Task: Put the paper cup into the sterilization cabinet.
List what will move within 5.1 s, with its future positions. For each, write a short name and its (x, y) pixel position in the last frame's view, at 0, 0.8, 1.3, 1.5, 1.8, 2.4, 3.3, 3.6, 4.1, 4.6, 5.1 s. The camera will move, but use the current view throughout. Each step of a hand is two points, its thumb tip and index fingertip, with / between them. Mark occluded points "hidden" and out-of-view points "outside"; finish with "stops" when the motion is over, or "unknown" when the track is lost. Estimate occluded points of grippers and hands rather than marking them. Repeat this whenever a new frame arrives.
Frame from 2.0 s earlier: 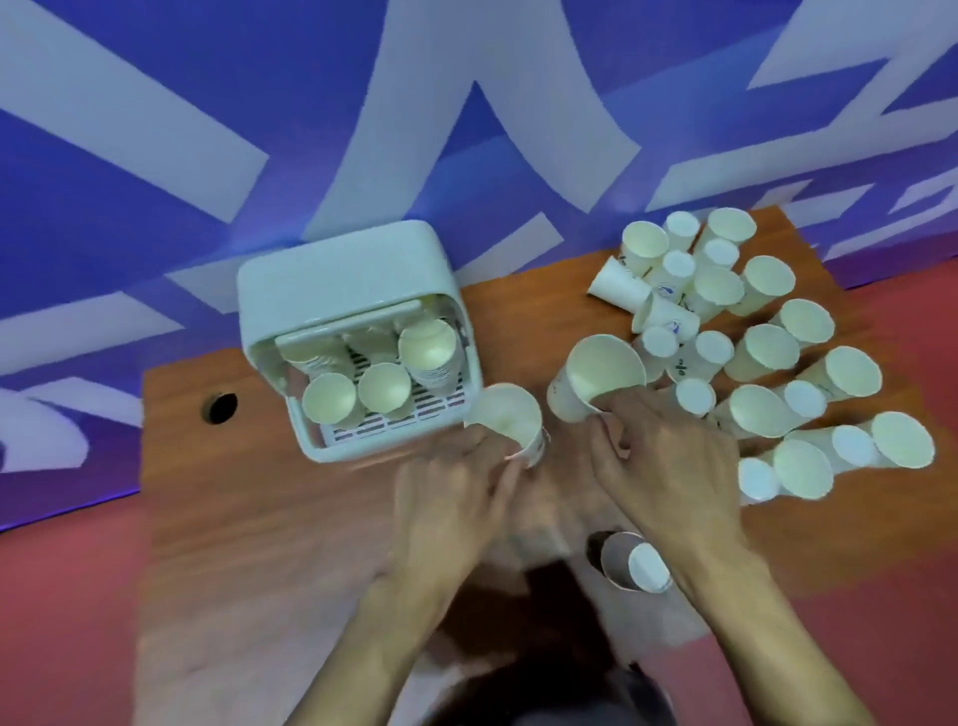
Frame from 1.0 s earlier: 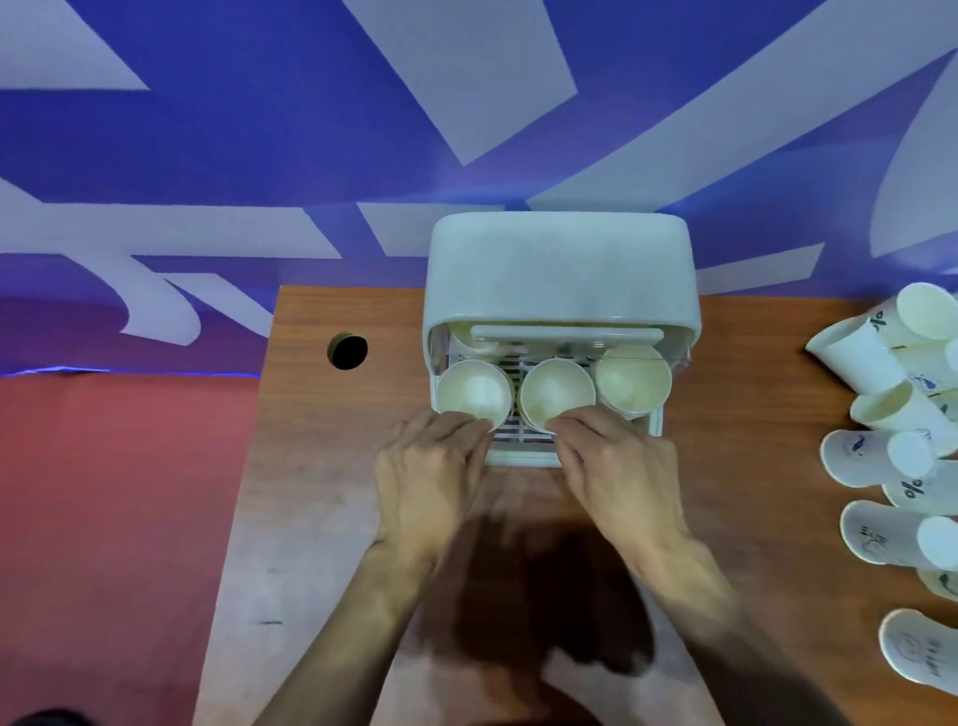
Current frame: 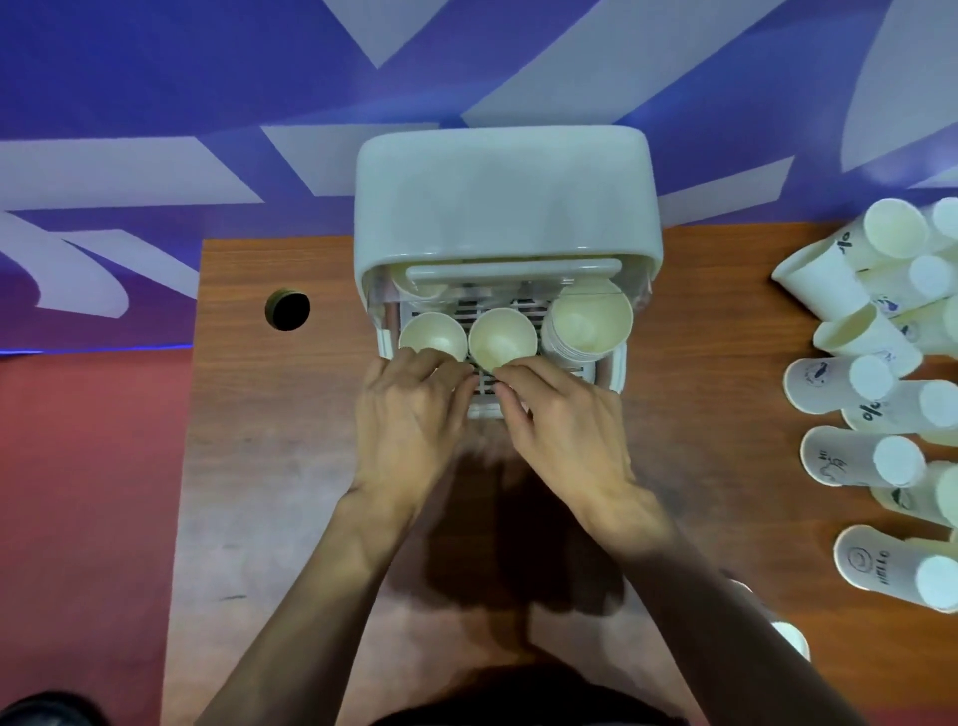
white paper cup with smiley print: (775, 629) (774, 646) (782, 511) (741, 509) (744, 512) (674, 444) (402, 346) (414, 338) (425, 337) (432, 339) (417, 337)
white paper cup with smiley print: (895, 569) (871, 556) (853, 537) (813, 505) (773, 505) (731, 466) (502, 346) (505, 333) (504, 332) stops
left hand: (464, 377)/(460, 375) (743, 686)/(789, 629) (753, 549)/(789, 518) (713, 577)/(738, 521) (765, 527)/(764, 477) (682, 494)/(675, 479) (398, 390)/(394, 404) (408, 382)/(403, 397) (419, 369)/(418, 386) (436, 374)/(430, 385) (647, 363)/(618, 374)
right hand: (507, 381)/(504, 374) (915, 588)/(922, 575) (914, 590)/(944, 553) (855, 569)/(905, 559) (838, 552)/(863, 533) (764, 498)/(754, 483) (512, 398)/(508, 393) (509, 382)/(505, 376) (506, 374)/(504, 370) (506, 378)/(498, 374) (674, 363)/(663, 360)

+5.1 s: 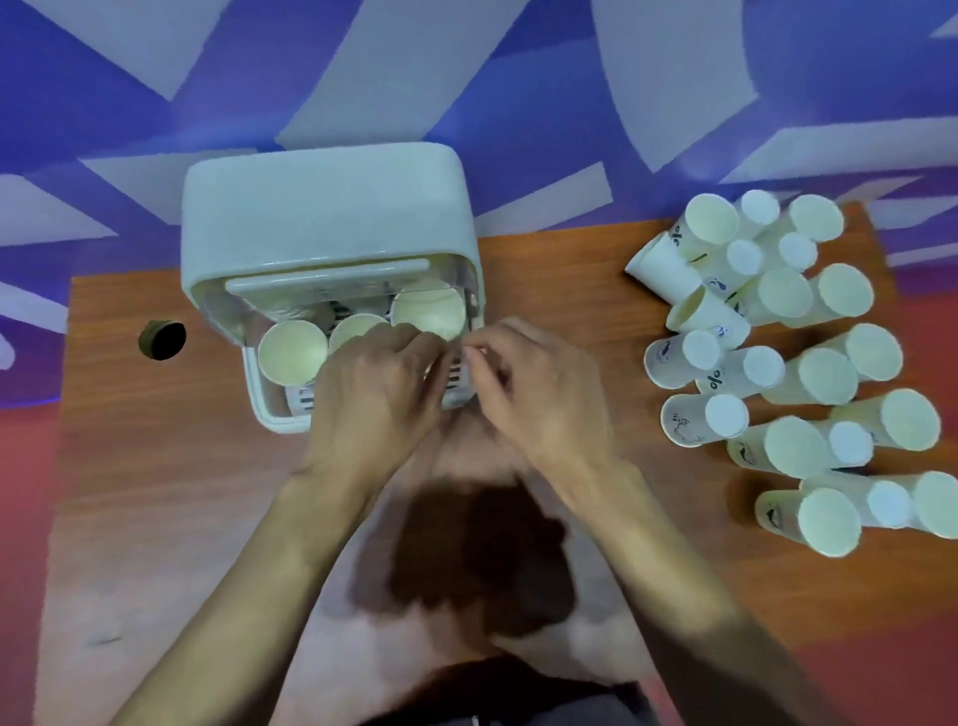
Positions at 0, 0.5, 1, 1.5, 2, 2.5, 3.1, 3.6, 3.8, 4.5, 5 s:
white paper cup with blue logo: (781, 448) (781, 448) (766, 439) (775, 460) (683, 387) (310, 364) (274, 349) (278, 358) (288, 362) (292, 352) (287, 352)
white paper cup with blue logo: (810, 519) (796, 513) (781, 507) (798, 506) (739, 419) (446, 363) (361, 339) (368, 337) (372, 344) (367, 345) (354, 337)
left hand: (447, 349)/(434, 363) (810, 453)/(796, 454) (738, 486)/(758, 482) (745, 497)/(768, 509) (691, 446)/(686, 449) (304, 413)/(306, 421) (263, 395)/(263, 402) (261, 402)/(271, 402) (285, 404)/(284, 404) (292, 388)/(287, 403) (333, 359)/(335, 359)
right hand: (472, 346)/(468, 346) (834, 446)/(818, 437) (816, 532)/(823, 524) (833, 537)/(829, 558) (762, 471)/(764, 479) (439, 418)/(444, 414) (349, 374)/(343, 380) (367, 379)/(352, 378) (367, 384)/(353, 383) (377, 411)/(362, 400) (395, 389)/(389, 381)

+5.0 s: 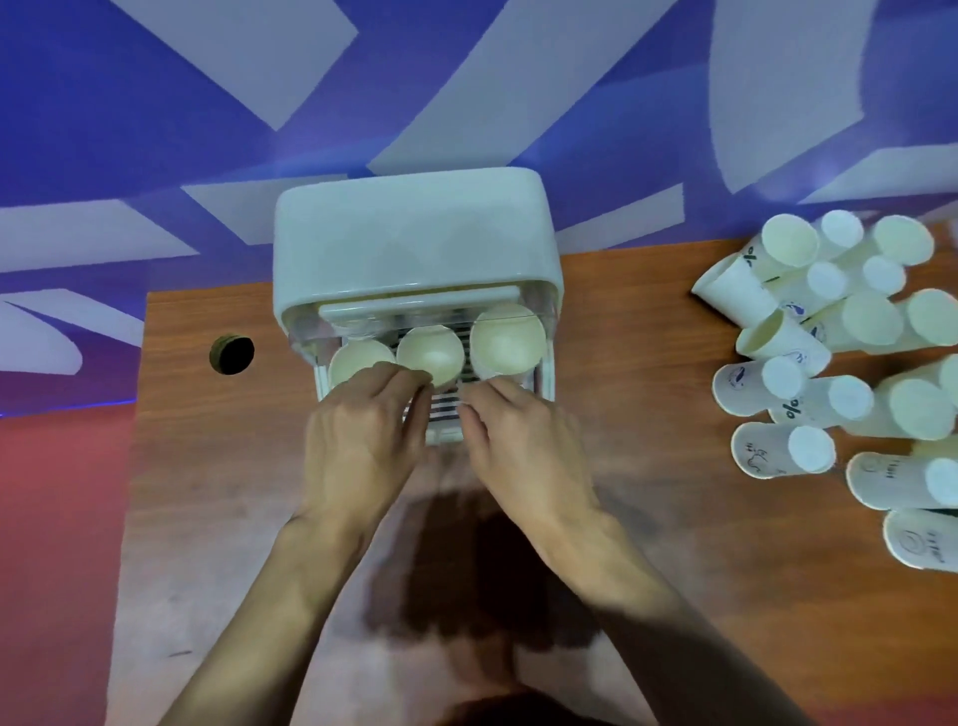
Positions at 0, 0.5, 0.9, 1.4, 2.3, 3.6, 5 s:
white paper cup with blue logo: (757, 385) (757, 385) (764, 386) (712, 444) (478, 422) (354, 386) (358, 373)
white paper cup with black doodle: (783, 449) (783, 449) (777, 443) (768, 486) (557, 423) (433, 371) (427, 356)
left hand: (419, 386)/(420, 385) (793, 460)/(786, 451) (774, 404)/(799, 346) (716, 484)/(718, 439) (497, 457)/(484, 464) (354, 418)/(352, 427) (535, 437)/(527, 438)
right hand: (477, 416)/(473, 409) (831, 466)/(831, 465) (791, 459)/(807, 426) (777, 493)/(803, 469) (572, 481)/(579, 465) (443, 409)/(430, 409) (590, 449)/(582, 439)

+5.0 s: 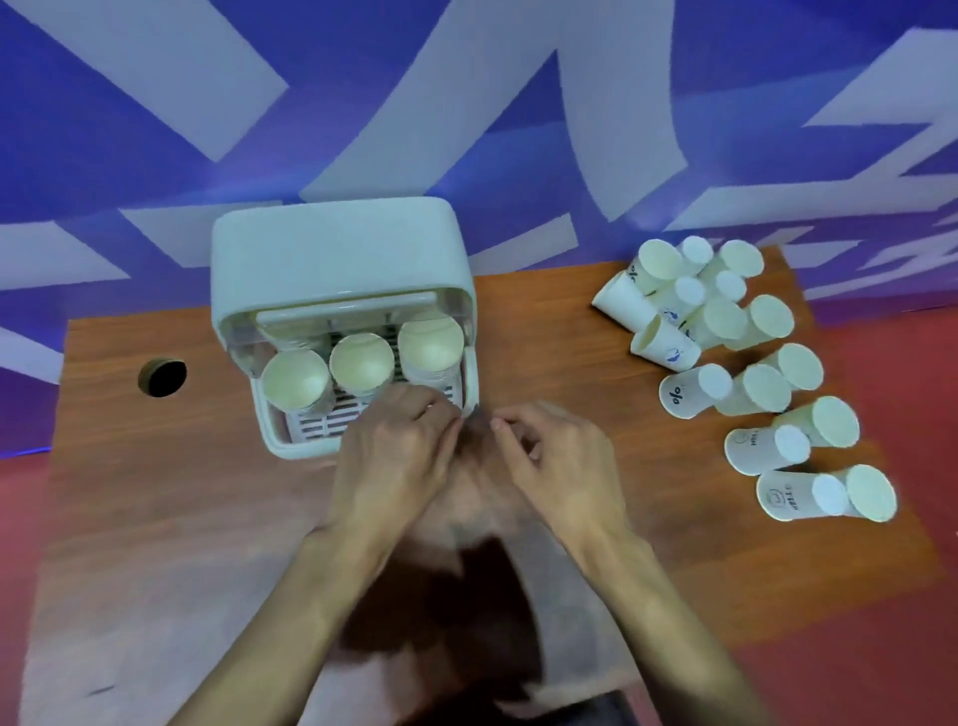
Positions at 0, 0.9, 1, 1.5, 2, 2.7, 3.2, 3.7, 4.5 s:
white paper cup with black print: (624, 301) (624, 301) (624, 301) (616, 309) (533, 359) (323, 415) (249, 382) (274, 387) (296, 384)
white paper cup with blue logo: (666, 344) (666, 344) (644, 333) (644, 340) (602, 363) (412, 390) (340, 370) (361, 372) (361, 367)
left hand: (453, 416)/(448, 420) (631, 298)/(620, 284) (626, 294)/(615, 279) (622, 291)/(613, 290) (555, 396)/(548, 389) (339, 455)/(335, 466) (240, 429)/(237, 432) (258, 426)/(267, 431) (294, 446)/(283, 445)
right hand: (499, 422)/(494, 417) (660, 346)/(653, 343) (660, 354)/(653, 343) (661, 348)/(647, 344) (623, 378)/(616, 377) (425, 436)/(422, 429) (354, 411)/(340, 409) (369, 411)/(357, 406) (395, 395)/(377, 399)

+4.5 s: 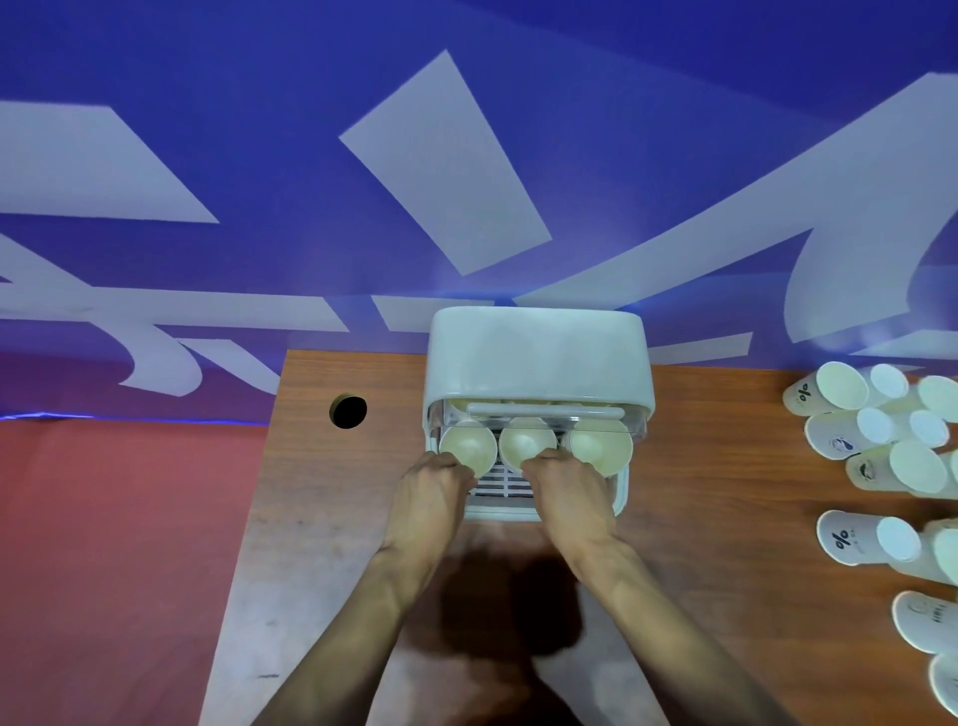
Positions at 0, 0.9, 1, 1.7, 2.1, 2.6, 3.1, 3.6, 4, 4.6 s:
white paper cup with smiley print: (927, 621) (927, 621) (927, 621) (928, 629) (904, 625) (757, 582) (711, 620) (655, 576) (536, 510) (462, 470)
white paper cup with smiley print: (944, 680) (944, 680) (944, 680) (942, 679) (925, 677) (812, 625) (765, 625) (723, 573) (610, 500) (540, 469)
left hand: (459, 507)/(455, 508) (706, 533)/(706, 540) (750, 543)/(750, 547) outside (951, 651)/outside (803, 645)/(822, 605) (773, 607)/(759, 583) (673, 629)/(674, 617) (561, 559)/(560, 567) (468, 500)/(470, 503)
right hand: (560, 484)/(539, 481) (746, 544)/(740, 541) (796, 553)/(784, 542) outside outside (887, 692)/(918, 678) (836, 644)/(819, 609) (773, 625)/(777, 624) (639, 558)/(648, 556) (567, 501)/(562, 508)

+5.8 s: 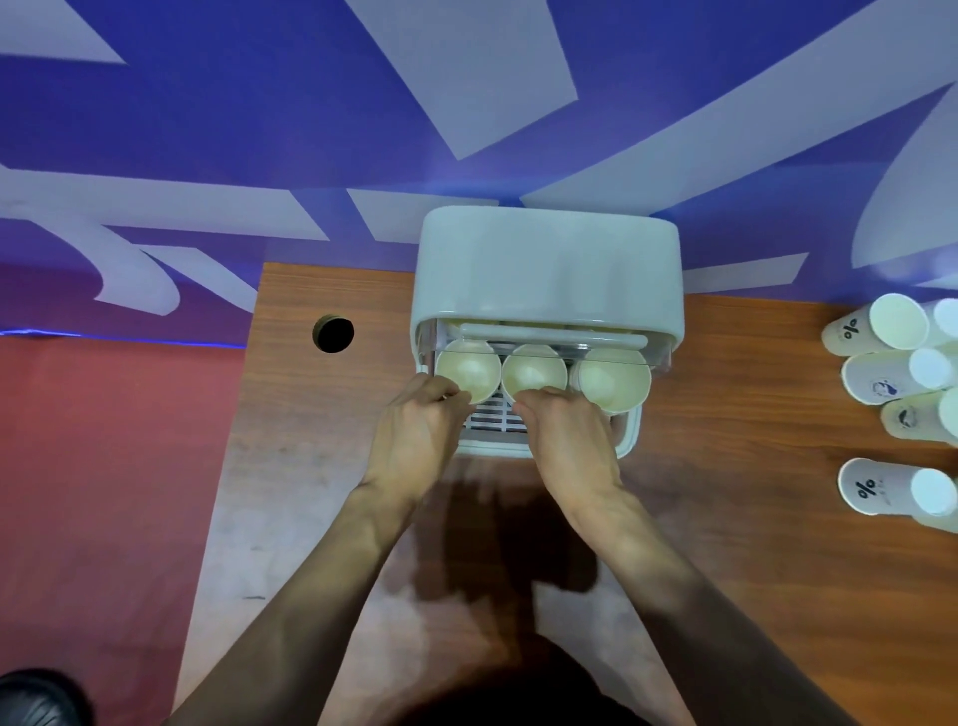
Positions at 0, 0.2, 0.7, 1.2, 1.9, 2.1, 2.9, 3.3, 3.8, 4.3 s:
white paper cup with percent sign: (895, 488) (895, 488) (895, 488) (904, 491) (802, 520) (786, 521) (492, 432) (468, 398) (461, 385) (464, 377)
white paper cup: outside outside outside outside (858, 503) (853, 501) (575, 428) (551, 394) (542, 381) (539, 377)
left hand: (452, 421)/(454, 415) (473, 412)/(471, 395) (857, 549)/(845, 543) (953, 519)/outside (865, 510)/(827, 456) (839, 510)/(805, 483) (510, 481)/(498, 490) (470, 448)/(468, 441) (461, 426)/(464, 423) (468, 411)/(463, 412)
right hand: (528, 422)/(530, 421) (518, 419)/(521, 405) (871, 561)/(857, 551) outside (896, 540)/(883, 537) (876, 546)/(880, 544) (584, 490)/(576, 486) (557, 445)/(545, 437) (538, 428)/(533, 419) (535, 416)/(529, 412)

